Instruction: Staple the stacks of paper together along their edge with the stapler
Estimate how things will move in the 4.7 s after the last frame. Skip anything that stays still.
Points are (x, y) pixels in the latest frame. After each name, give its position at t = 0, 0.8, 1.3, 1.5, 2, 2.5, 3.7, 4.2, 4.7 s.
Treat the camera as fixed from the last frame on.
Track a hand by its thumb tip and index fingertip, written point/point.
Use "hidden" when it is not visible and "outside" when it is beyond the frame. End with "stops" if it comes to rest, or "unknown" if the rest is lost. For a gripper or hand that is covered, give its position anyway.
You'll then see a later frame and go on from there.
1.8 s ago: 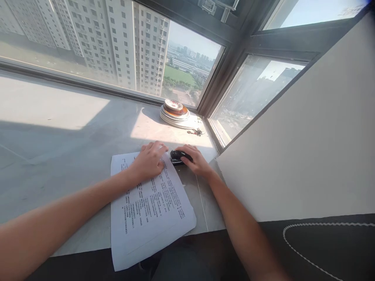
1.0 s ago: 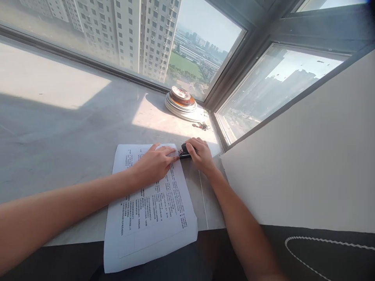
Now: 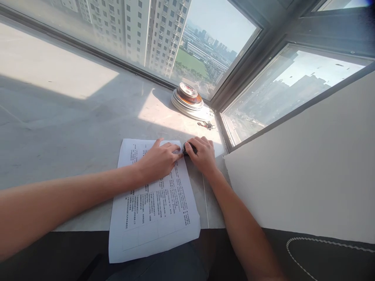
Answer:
left hand: (173, 158)/(182, 159) (174, 158)/(181, 162) (174, 158)/(180, 162) (175, 157)/(179, 162) (174, 158)/(178, 162) (174, 158)/(178, 162) (174, 156)/(176, 161) (173, 157)/(177, 158) (170, 154)/(181, 147)
right hand: (186, 143)/(188, 150) (190, 141)/(189, 151) (191, 140)/(190, 150) (192, 140)/(190, 151) (192, 139)/(191, 150) (192, 139)/(190, 150) (186, 144)/(185, 151) (199, 137)/(197, 148) (188, 146)/(193, 145)

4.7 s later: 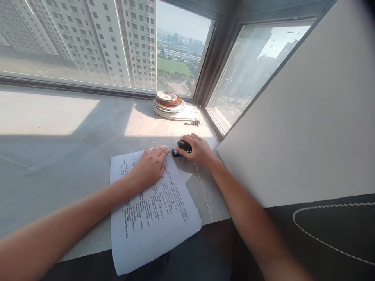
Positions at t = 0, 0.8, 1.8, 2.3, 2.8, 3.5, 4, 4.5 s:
black stapler with orange button: (183, 148) (155, 149) (190, 164) (190, 164) (190, 164) (190, 164) (166, 158) (166, 158)
stack of printed paper: (151, 209) (153, 186) stops
left hand: (162, 161)/(171, 152) (119, 131)/(125, 131) (118, 131)/(120, 131) (23, 140)/(21, 136) unknown
right hand: (177, 149)/(182, 146) (155, 149)/(160, 150) (187, 150)/(181, 144) (108, 150)/(105, 146) (139, 149)/(130, 141) (172, 134)/(167, 132) (173, 163)/(168, 154) (180, 155)/(172, 156)

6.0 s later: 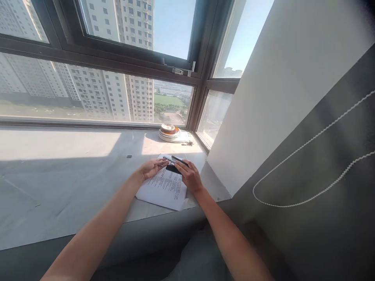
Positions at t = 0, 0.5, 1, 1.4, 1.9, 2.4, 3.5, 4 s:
black stapler with orange button: (176, 165) (171, 178) (171, 176) (171, 175) (171, 175) (171, 175) (175, 164) (176, 162)
small strip of staples: (129, 156) (129, 156) (129, 156) (129, 156) hidden hidden (158, 155) hidden
thin strip of staples: hidden hidden (160, 157) (169, 156) (186, 153) hidden (191, 153) (191, 153)
left hand: (163, 161)/(165, 158) (158, 150)/(160, 152) (166, 155)/(165, 153) (169, 158)/(168, 154) (141, 153)/(142, 150) (134, 161)/(137, 154) (165, 158)/(160, 151) (169, 164)/(168, 161)
right hand: (183, 170)/(173, 164) (174, 180)/(174, 176) (176, 168)/(171, 167) (169, 159)/(168, 157) (186, 152)/(185, 154) (179, 160)/(176, 156) (176, 168)/(175, 163) (177, 165)/(176, 160)

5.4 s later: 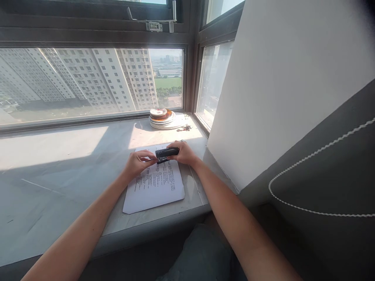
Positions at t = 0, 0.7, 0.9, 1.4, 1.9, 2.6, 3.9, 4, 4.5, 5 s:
black stapler with orange button: (167, 155) (168, 157) (165, 159) (183, 139) (179, 143) (179, 149) (174, 158) (174, 158) (173, 152) (173, 154)
stack of printed paper: (154, 181) (154, 181) (154, 181) (155, 185) (157, 194) (157, 188) (152, 188) (153, 188) (153, 190) (155, 194)
left hand: (158, 161)/(157, 159) (159, 163)/(158, 154) (158, 160)/(157, 156) (164, 165)/(164, 160) (165, 170)/(170, 160) (164, 172)/(170, 160) (172, 172)/(174, 172) (171, 171)/(174, 172) (175, 174)/(175, 162) (176, 176)/(177, 165)
right hand: (167, 159)/(165, 151) (169, 162)/(167, 153) (165, 163)/(164, 155) (181, 141)/(184, 138) (180, 146)/(178, 141) (185, 149)/(180, 148) (180, 156)/(176, 156) (178, 156)/(174, 155) (170, 154)/(170, 155) (169, 145)/(173, 154)

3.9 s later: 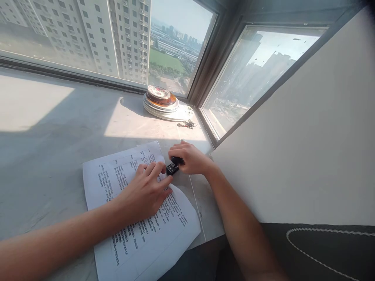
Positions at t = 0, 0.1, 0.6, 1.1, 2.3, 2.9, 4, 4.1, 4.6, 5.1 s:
black stapler with orange button: (175, 165) (174, 165) (175, 158) (174, 158) (172, 160) hidden (180, 151) (179, 151) (179, 151) (181, 148)
stack of printed paper: (138, 211) (139, 211) (140, 216) (143, 220) (145, 222) (146, 222) (142, 221) (142, 221) (143, 222) (140, 226)
left hand: (169, 186)/(169, 184) (168, 185)/(170, 184) (173, 190)/(173, 170) (175, 193)/(176, 175) (175, 193)/(174, 175) (175, 192)/(171, 180) (172, 193)/(172, 172) (172, 193)/(172, 172) (173, 193)/(171, 174) (171, 193)/(179, 183)
right hand: (182, 163)/(178, 164) (180, 163)/(176, 163) (170, 160)/(171, 161) (170, 145)/(173, 158) (167, 147)/(174, 160) (165, 151)/(170, 159) (185, 135)/(186, 151) (184, 136)/(186, 151) (184, 135)/(187, 151) (182, 133)/(186, 146)

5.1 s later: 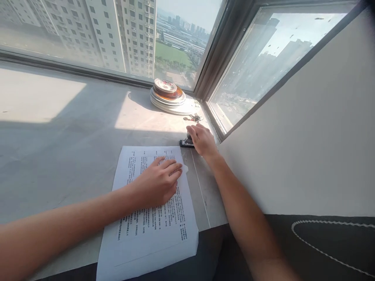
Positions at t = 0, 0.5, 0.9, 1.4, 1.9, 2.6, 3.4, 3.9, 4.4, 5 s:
black stapler with orange button: (187, 141) (197, 131) (157, 154) (186, 153) (186, 153) (186, 153) (186, 153) (149, 149) (160, 165) (163, 165)
stack of printed paper: (149, 211) (155, 207) (139, 204) stops
left hand: (177, 183)/(185, 174) (176, 178)/(183, 173) (125, 127)/(128, 132) (125, 124)/(126, 131) (121, 122)/(121, 130) unknown
right hand: (188, 125)/(192, 139) (196, 135)/(196, 130) (158, 161)/(162, 157) (200, 138)/(194, 137) (183, 139)/(178, 132) (93, 135)/(92, 131) (162, 139)/(157, 127) (148, 150)/(151, 140) (164, 170)/(159, 157) (182, 163)/(172, 156)

